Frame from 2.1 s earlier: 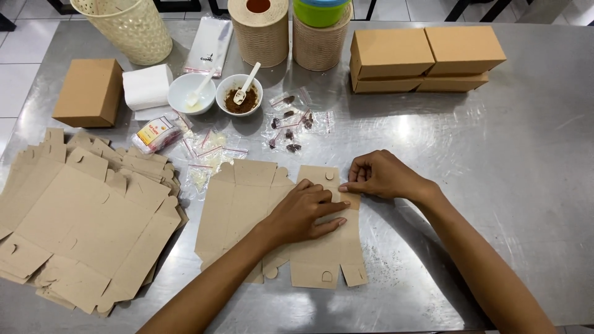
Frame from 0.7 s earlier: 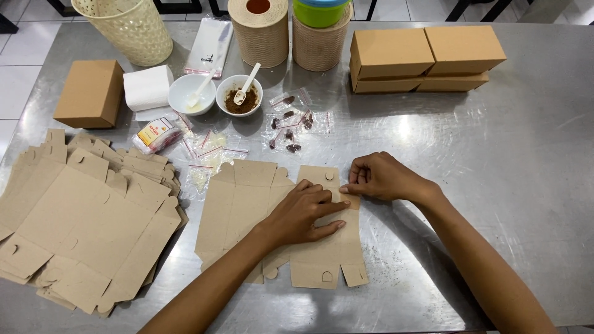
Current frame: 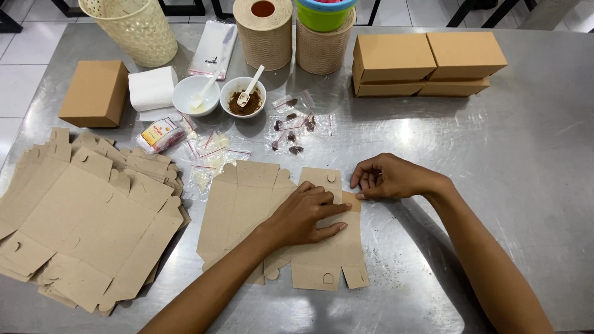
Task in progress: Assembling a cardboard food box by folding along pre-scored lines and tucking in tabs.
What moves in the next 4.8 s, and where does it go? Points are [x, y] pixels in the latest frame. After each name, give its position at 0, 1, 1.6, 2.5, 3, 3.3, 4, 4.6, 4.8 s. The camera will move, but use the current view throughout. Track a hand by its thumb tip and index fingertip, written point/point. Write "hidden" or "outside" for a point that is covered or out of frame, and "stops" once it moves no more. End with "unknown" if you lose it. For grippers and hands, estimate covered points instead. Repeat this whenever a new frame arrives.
left hand: [344, 224]/[349, 209] [355, 308]/[355, 208] [359, 285]/[358, 210] [349, 254]/[354, 210] [347, 250]/[355, 209] [349, 251]/[355, 209] stops
right hand: [358, 199]/[357, 193] [344, 195]/[354, 190] [358, 200]/[353, 191] [357, 267]/[336, 178] [338, 266]/[332, 175] [342, 265]/[337, 173] [345, 271]/[340, 173] [350, 270]/[343, 174] [358, 271]/[344, 175]

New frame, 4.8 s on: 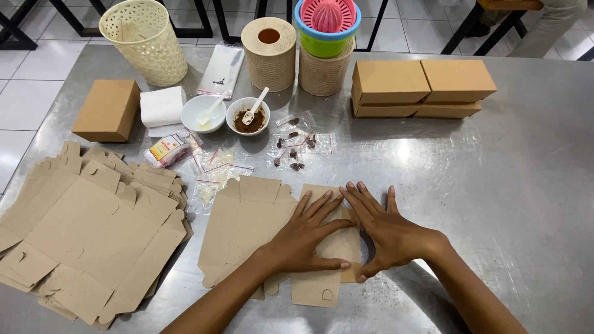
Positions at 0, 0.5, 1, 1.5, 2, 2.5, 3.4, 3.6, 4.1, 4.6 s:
die-cut brown cardboard box blank: [282, 240] [282, 240] [282, 241] [281, 239] [281, 239] [285, 238] [282, 241] [281, 241] [279, 239] [269, 237]
left hand: [348, 269]/[354, 224] [348, 267]/[354, 222] [348, 268]/[354, 224] [346, 266]/[354, 223] [345, 264]/[354, 221] [346, 223]/[348, 204] [337, 204]/[343, 205] [333, 203]/[338, 206] [338, 202]/[337, 200] [314, 219]/[332, 204]
right hand: [357, 286]/[342, 191] [337, 286]/[334, 191] [350, 286]/[339, 190] [341, 283]/[338, 188] [338, 283]/[334, 188] [349, 284]/[362, 198] [319, 265]/[350, 249] [327, 263]/[345, 250] [331, 299]/[333, 263] [320, 282]/[318, 269]

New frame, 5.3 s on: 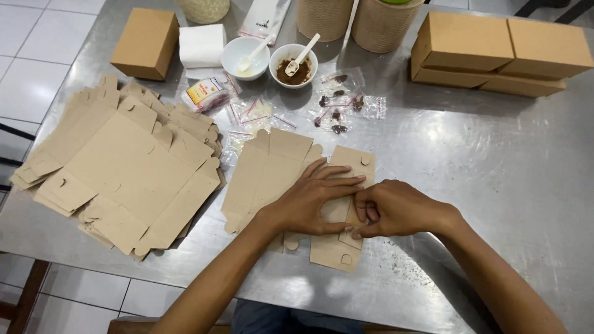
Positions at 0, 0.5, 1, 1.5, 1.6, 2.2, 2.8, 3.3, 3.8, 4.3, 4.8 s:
right hand: [362, 234]/[368, 223] [359, 242]/[365, 224] [338, 243]/[368, 223] [358, 249]/[367, 226] [361, 250]/[367, 225] [339, 244]/[367, 223] [359, 249]/[367, 226] [339, 243]/[366, 222] [356, 250]/[367, 224] [351, 248]/[368, 223] [384, 173]/[388, 172]

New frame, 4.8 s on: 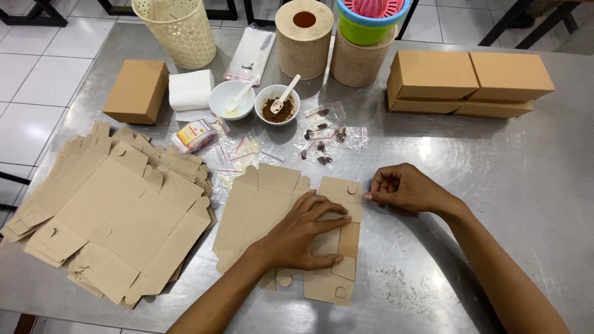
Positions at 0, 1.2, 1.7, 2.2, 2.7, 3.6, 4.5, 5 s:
right hand: [369, 200]/[373, 199] [354, 206]/[370, 198] [365, 207]/[376, 198] [350, 205]/[371, 198] [344, 205]/[370, 198] [363, 208]/[373, 197] [346, 206]/[371, 197] [351, 206]/[371, 197]

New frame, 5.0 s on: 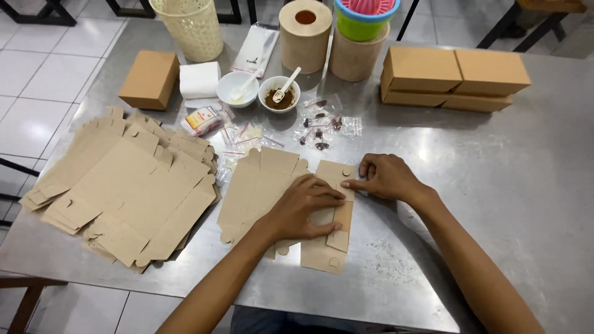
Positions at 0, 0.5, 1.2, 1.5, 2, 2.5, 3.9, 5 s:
die-cut brown cardboard box blank: [294, 207] [297, 209] [303, 210] [304, 211] [301, 212] [303, 209] [310, 187] [308, 187]
left hand: [340, 228]/[343, 205] [357, 249]/[349, 197] [356, 269]/[368, 216] [359, 261]/[370, 230] [357, 277]/[368, 233] [356, 290]/[367, 235] [333, 213]/[329, 175] [330, 226]/[337, 195]
right hand: [346, 186]/[364, 179] [368, 165]/[365, 181] [380, 177]/[376, 164] [380, 183]/[369, 170] [354, 188]/[357, 165] [361, 191]/[359, 181] [345, 217]/[339, 218] [341, 196]/[343, 163]

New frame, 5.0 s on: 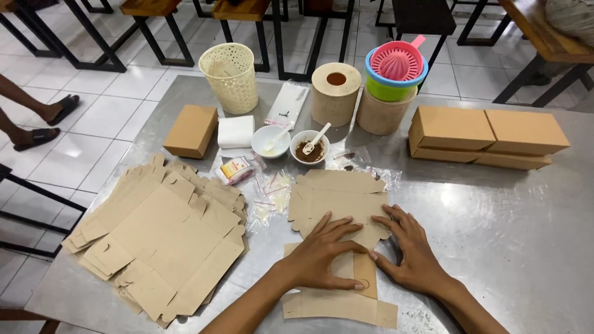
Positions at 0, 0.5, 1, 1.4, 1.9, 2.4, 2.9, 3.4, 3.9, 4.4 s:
left hand: [361, 289]/[367, 254] [361, 288]/[368, 253] [361, 288]/[368, 252] [362, 289]/[369, 250] [361, 288]/[366, 243] [358, 292]/[367, 244] [358, 292]/[367, 245] [359, 295]/[366, 247] [358, 298]/[362, 249] [321, 275]/[322, 251]
right hand: [370, 254]/[372, 218] [369, 287]/[370, 219] [368, 282]/[370, 221] [371, 249]/[373, 225] [365, 278]/[372, 221] [369, 304]/[371, 222] [370, 261]/[381, 243] [372, 255]/[384, 242] [373, 301]/[380, 250] [372, 264]/[385, 245]

